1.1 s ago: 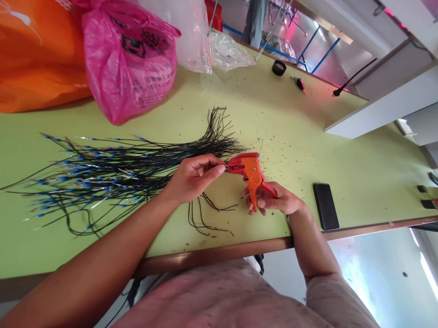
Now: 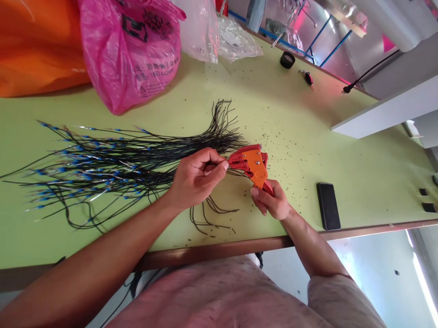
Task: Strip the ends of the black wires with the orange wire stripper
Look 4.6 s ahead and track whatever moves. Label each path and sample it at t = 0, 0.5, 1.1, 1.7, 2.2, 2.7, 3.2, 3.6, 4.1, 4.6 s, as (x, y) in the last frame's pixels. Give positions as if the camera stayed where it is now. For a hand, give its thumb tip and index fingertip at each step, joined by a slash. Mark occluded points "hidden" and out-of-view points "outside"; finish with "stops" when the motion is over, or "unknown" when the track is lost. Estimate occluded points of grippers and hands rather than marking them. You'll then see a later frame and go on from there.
orange wire stripper: (255, 166) (297, 156) (252, 179) (259, 170) (257, 171) (254, 172) (253, 172) (284, 155) (300, 150) (297, 152)
thin black wire: (215, 164) (229, 176) (218, 160) (218, 159) (219, 163) (219, 164) (215, 166) (219, 163) hidden hidden
left hand: (230, 165)/(220, 172) (240, 181)/(242, 179) (232, 161)/(227, 145) (223, 158)/(222, 159) (230, 165)/(224, 164) (228, 167)/(224, 171) (226, 170)/(219, 174) (229, 167)/(224, 170) (237, 196)/(237, 196) (237, 180)/(236, 182)
right hand: (250, 190)/(260, 202) (264, 185)/(264, 171) (246, 217)/(239, 206) (260, 209)/(251, 198) (257, 208)/(247, 198) (252, 202)/(250, 202) (248, 201)/(256, 207) (271, 185)/(261, 182) (285, 175)/(273, 168) (280, 180)/(270, 170)

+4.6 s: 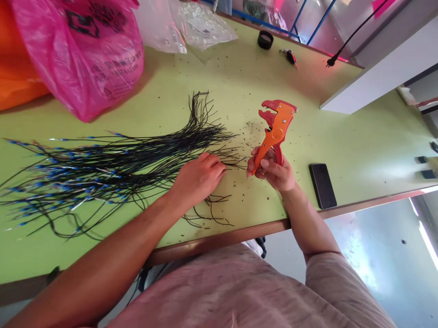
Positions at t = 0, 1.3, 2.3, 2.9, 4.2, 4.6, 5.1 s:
orange wire stripper: (276, 132) (235, 159) (235, 160) (233, 159) (287, 126) stops
thin black wire: hidden (197, 156) (195, 160) (193, 159) (241, 163) hidden hidden
left hand: (224, 171)/(225, 174) (208, 155)/(209, 155) (205, 159)/(203, 167) (203, 158)/(200, 166) (236, 173)/(238, 174) (233, 154)/(231, 156) (236, 155)/(232, 156)
right hand: (262, 163)/(253, 155) (240, 193)/(233, 186) (233, 185)/(239, 188) (230, 190)/(237, 193) (270, 152)/(260, 145) stops

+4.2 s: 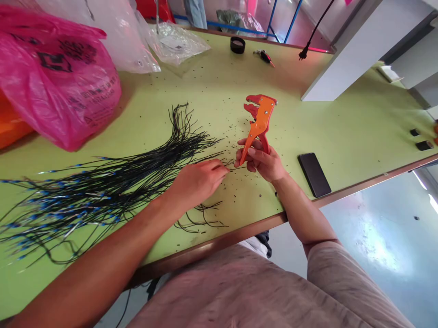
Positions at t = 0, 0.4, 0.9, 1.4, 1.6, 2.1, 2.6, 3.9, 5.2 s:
orange wire stripper: (261, 122) (264, 121) (264, 122) (257, 129) (254, 130) (242, 138) (243, 141) (226, 154) (220, 159)
thin black wire: hidden hidden (229, 152) (225, 151) (223, 151) (209, 158) (206, 161) (182, 149) (181, 158)
left hand: (222, 176)/(226, 177) (218, 158)/(218, 161) (221, 158)/(219, 160) unknown
right hand: (247, 150)/(240, 145) (249, 150)/(241, 144) (247, 150)/(242, 143) (240, 155)/(237, 148) (240, 159)/(235, 151) (233, 171)/(225, 161) (232, 170)/(228, 161) (227, 188)/(217, 176) (215, 180)/(230, 186)

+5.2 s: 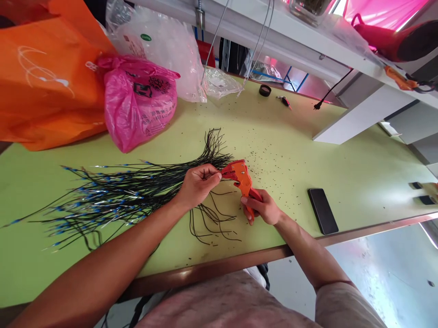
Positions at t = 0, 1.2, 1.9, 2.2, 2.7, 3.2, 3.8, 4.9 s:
left hand: (223, 176)/(217, 181) (222, 169)/(220, 175) (223, 166)/(220, 171) (225, 168)/(220, 176) (226, 168)/(220, 168) (226, 167)/(219, 168) (223, 167)/(218, 166) (227, 173)/(224, 174)
right hand: (238, 200)/(248, 208) (248, 207)/(242, 201) (248, 204)/(236, 195) (248, 205)/(236, 197) (248, 207)/(236, 199) (243, 201)/(239, 205) (241, 204)/(240, 204) (250, 205)/(243, 197)

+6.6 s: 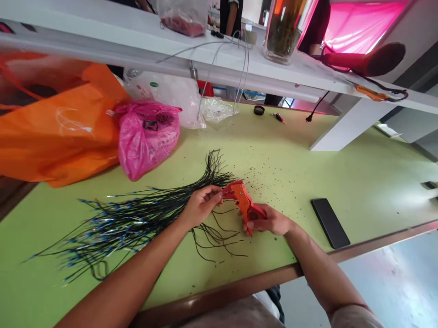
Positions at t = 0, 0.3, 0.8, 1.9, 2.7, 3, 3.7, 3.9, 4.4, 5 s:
orange wire stripper: (244, 201) (244, 202) (244, 202) (244, 202) (244, 200) (244, 201) (269, 178) (269, 179) (273, 176) (273, 177)
thin black wire: (216, 194) (216, 195) (215, 195) (214, 197) (212, 197) (212, 198) (219, 197) (231, 214) (241, 217) hidden
left hand: (227, 195)/(222, 196) (226, 196)/(222, 198) (224, 196)/(219, 200) (221, 196)/(218, 204) (219, 197)/(218, 201) (220, 197)/(219, 203) (222, 198)/(229, 196) (231, 217)/(239, 204) (232, 240)/(245, 229) (228, 211)/(231, 205)
right hand: (247, 229)/(242, 221) (245, 227)/(242, 221) (241, 223)/(243, 222) (245, 226)/(242, 222) (243, 222)/(244, 222) (243, 223)/(245, 223) (260, 202)/(255, 194) (259, 202)/(255, 194) (261, 197)/(258, 190) (260, 198)/(258, 190)

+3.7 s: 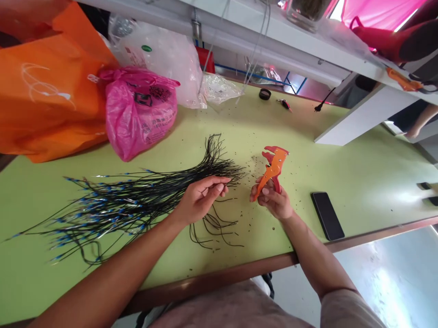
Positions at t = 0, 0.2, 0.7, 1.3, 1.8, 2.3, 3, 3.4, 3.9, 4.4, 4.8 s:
orange wire stripper: (274, 168) (273, 169) (278, 166) (278, 167) (275, 168) (274, 169) (267, 171) (266, 172) (269, 171) (266, 169) (260, 174)
thin black wire: (220, 184) (231, 202) (241, 205) hidden hidden hidden hidden hidden hidden hidden hidden
thin black wire: hidden hidden hidden hidden hidden hidden hidden hidden (226, 183) (215, 176) (222, 185)
left hand: (224, 186)/(230, 183) (231, 205)/(240, 192) (232, 228)/(245, 218) (229, 199)/(231, 192) (231, 198)/(230, 194) (230, 191)/(228, 191) (227, 189)/(227, 189) (226, 185)/(229, 187) (232, 185)/(231, 186) (221, 170)/(219, 179) (233, 185)/(226, 184)
right hand: (263, 192)/(257, 183) (262, 193)/(257, 183) (264, 187)/(261, 180) (263, 188)/(261, 180) (261, 189)/(259, 180) (261, 191)/(258, 182) (256, 193)/(253, 184) (257, 191)/(254, 183) (260, 187)/(255, 180) (260, 186)/(253, 181) (252, 192)/(249, 187)

